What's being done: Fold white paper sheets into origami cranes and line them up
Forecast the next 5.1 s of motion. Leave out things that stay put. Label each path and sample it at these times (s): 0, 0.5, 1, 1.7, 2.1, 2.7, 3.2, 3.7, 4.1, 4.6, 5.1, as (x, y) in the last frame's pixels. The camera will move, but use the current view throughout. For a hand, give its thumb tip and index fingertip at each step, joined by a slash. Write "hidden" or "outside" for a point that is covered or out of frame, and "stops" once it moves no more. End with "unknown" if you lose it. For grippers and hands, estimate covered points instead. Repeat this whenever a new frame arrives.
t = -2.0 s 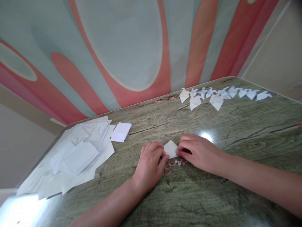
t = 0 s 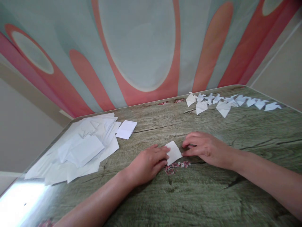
left hand: (166, 163)/(171, 162) (171, 160)/(171, 158) (173, 164)/(177, 162) (173, 163)/(177, 161) (172, 163)/(178, 162) (171, 164)/(182, 160) (173, 165)/(181, 162) (174, 170)/(180, 163) (170, 173)/(179, 164) (172, 175)/(178, 164) (169, 177)/(178, 166)
right hand: (190, 150)/(183, 157) (189, 149)/(182, 154) (186, 153)/(178, 153) (183, 153)/(183, 154) (180, 150)/(183, 151) (180, 149)/(182, 151) (179, 148)/(183, 151) (180, 148)/(183, 151) (181, 147)/(182, 147) (179, 172)/(168, 149) (181, 158)/(173, 138)

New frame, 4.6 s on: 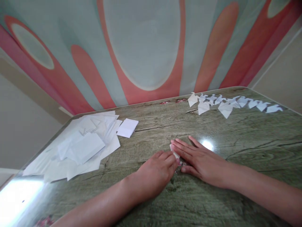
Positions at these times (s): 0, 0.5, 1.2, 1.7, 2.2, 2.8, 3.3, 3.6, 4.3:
white folded origami paper: (175, 153) (177, 149) (176, 152) (178, 153) (175, 147) (181, 152) (178, 148) (179, 147) (180, 146)
left hand: (174, 174)/(180, 164) (171, 176)/(180, 166) (173, 176)/(179, 171) (175, 165)/(177, 154) (172, 158)/(174, 155) (172, 153)/(171, 153) (182, 178)/(186, 159) (182, 183)/(186, 161) (166, 152)/(178, 142)
right hand: (181, 171)/(171, 148) (183, 157)/(175, 137) (182, 151)/(173, 138) (183, 157)/(174, 144) (183, 155)/(177, 152) (182, 149)/(178, 142) (183, 157)/(173, 142) (182, 169)/(173, 143) (192, 134)/(183, 132)

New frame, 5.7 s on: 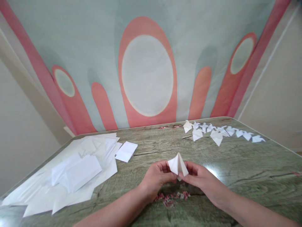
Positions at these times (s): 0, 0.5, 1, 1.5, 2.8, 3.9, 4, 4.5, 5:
white folded origami paper: (178, 166) (179, 166) (182, 176) (188, 184) (177, 168) (179, 177) (181, 177) (179, 183) (180, 183)
left hand: (181, 178)/(179, 172) (175, 165)/(172, 169) (183, 177)/(177, 176) (183, 181)/(177, 184) (171, 164)/(168, 164) (174, 172)/(172, 167) (173, 170)/(170, 169) (171, 171)/(175, 171) (174, 177)/(178, 175)
right hand: (180, 174)/(176, 171) (180, 172)/(178, 169) (181, 168)/(183, 177) (185, 163)/(188, 173) (185, 167)/(186, 172) (184, 170)/(185, 173) (185, 169)/(184, 168) (186, 181)/(188, 179) (185, 179)/(184, 176)

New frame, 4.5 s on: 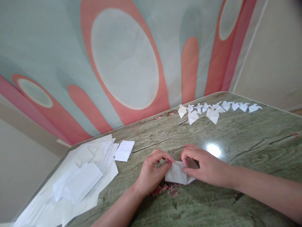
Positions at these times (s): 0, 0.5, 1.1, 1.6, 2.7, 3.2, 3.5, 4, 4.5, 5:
white folded origami paper: (179, 173) (180, 173) (179, 169) (181, 173) (184, 171) (183, 176) (183, 176) (184, 173) (182, 175) (178, 180)
left hand: (170, 163)/(173, 162) (174, 168)/(177, 166) (164, 161)/(170, 163) (172, 167)/(176, 169) (177, 170)/(180, 165) (179, 172)/(180, 166) (179, 172)/(179, 167) (179, 173)/(179, 169) (179, 175)/(180, 168) (178, 180)/(180, 172)
right hand: (186, 169)/(188, 167) (185, 168)/(183, 165) (189, 166)/(183, 164) (186, 170)/(179, 165) (184, 163)/(178, 163) (183, 168)/(180, 166) (184, 170)/(181, 168) (185, 163)/(189, 168) (184, 168)/(184, 172) (184, 168)/(183, 173)

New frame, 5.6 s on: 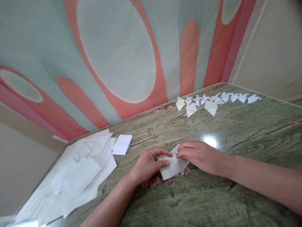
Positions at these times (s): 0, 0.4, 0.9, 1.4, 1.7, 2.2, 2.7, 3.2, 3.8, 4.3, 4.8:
white folded origami paper: (173, 163) (173, 163) (173, 164) (172, 165) (172, 165) (172, 163) (170, 163) (176, 166) (176, 158) (178, 154) (178, 155)
left hand: (170, 163)/(172, 157) (171, 161)/(172, 159) (173, 161)/(175, 162) (171, 163)/(171, 160) (167, 164)/(171, 158) (166, 160)/(169, 158) (167, 159)/(167, 161) (169, 159)/(172, 163) (172, 164)/(173, 166) (171, 161)/(173, 161) (167, 158)/(174, 153)
right hand: (183, 156)/(178, 161) (183, 157)/(178, 161) (182, 161)/(180, 165) (182, 157)/(180, 162) (181, 159)/(179, 161) (179, 159)/(181, 163) (180, 161)/(178, 164) (179, 163)/(179, 164) (179, 160)/(181, 161) (179, 150)/(178, 148) (180, 151)/(177, 150)

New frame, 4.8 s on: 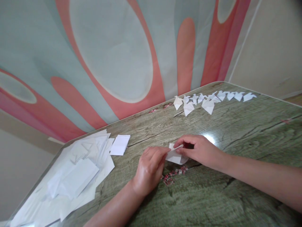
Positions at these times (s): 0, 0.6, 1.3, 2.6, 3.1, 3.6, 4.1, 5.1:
white folded origami paper: (176, 154) (175, 154) (174, 153) (167, 153) (169, 154) (169, 156) (169, 156) (171, 154)
left hand: (165, 158)/(171, 152) (168, 157)/(172, 154) (166, 156)/(170, 154) (165, 156)/(164, 132) (160, 152)/(165, 154) (164, 157)/(167, 153) (165, 159)/(168, 152) (167, 156)/(169, 151)
right hand: (177, 150)/(175, 149) (178, 148)/(175, 147) (180, 147)/(179, 149) (176, 159)/(176, 160) (180, 147)/(178, 148) (179, 150)/(175, 151) (178, 153)/(175, 154) (178, 155)/(174, 150)

